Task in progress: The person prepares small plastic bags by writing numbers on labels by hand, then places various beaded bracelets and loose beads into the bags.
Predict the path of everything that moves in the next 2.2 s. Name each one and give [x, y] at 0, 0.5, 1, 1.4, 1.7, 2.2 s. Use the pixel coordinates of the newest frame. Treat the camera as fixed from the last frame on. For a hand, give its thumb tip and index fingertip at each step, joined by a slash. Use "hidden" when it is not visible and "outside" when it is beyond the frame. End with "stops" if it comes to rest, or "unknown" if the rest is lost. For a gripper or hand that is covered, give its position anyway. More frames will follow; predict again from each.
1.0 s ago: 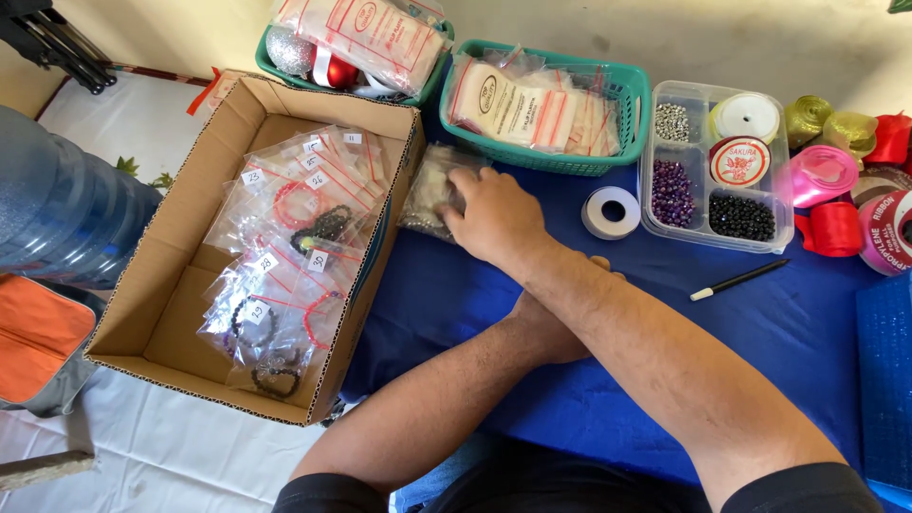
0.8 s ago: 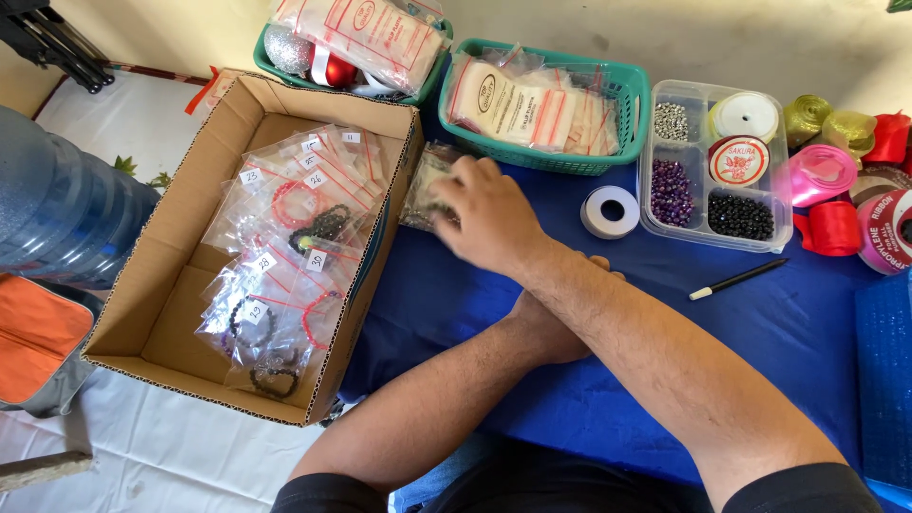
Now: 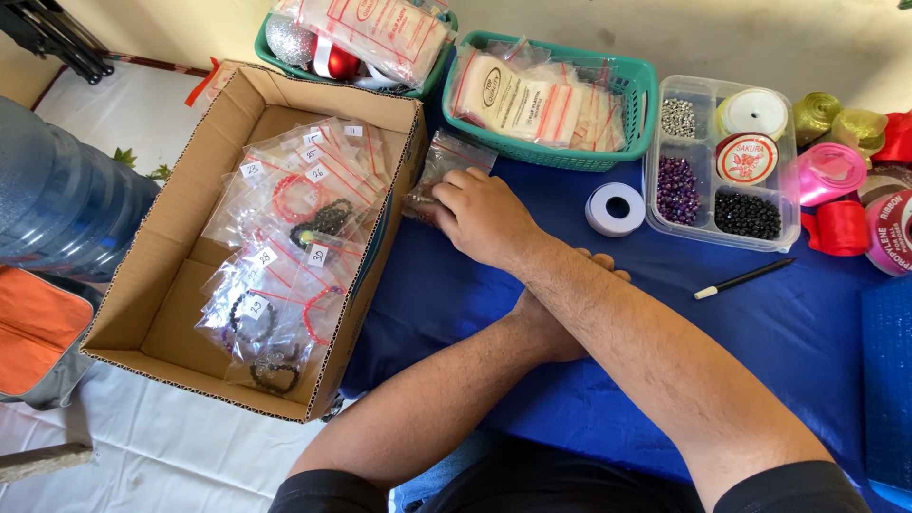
left hand: [617, 326]/[619, 277] [614, 329]/[615, 282] [612, 327]/[615, 278] [614, 331]/[616, 284] [633, 310]/[649, 276] [624, 340]/[625, 292]
right hand: [436, 216]/[440, 202] [429, 239]/[438, 204] [427, 206]/[434, 168] [444, 197]/[450, 155] [588, 255]/[594, 211] outside

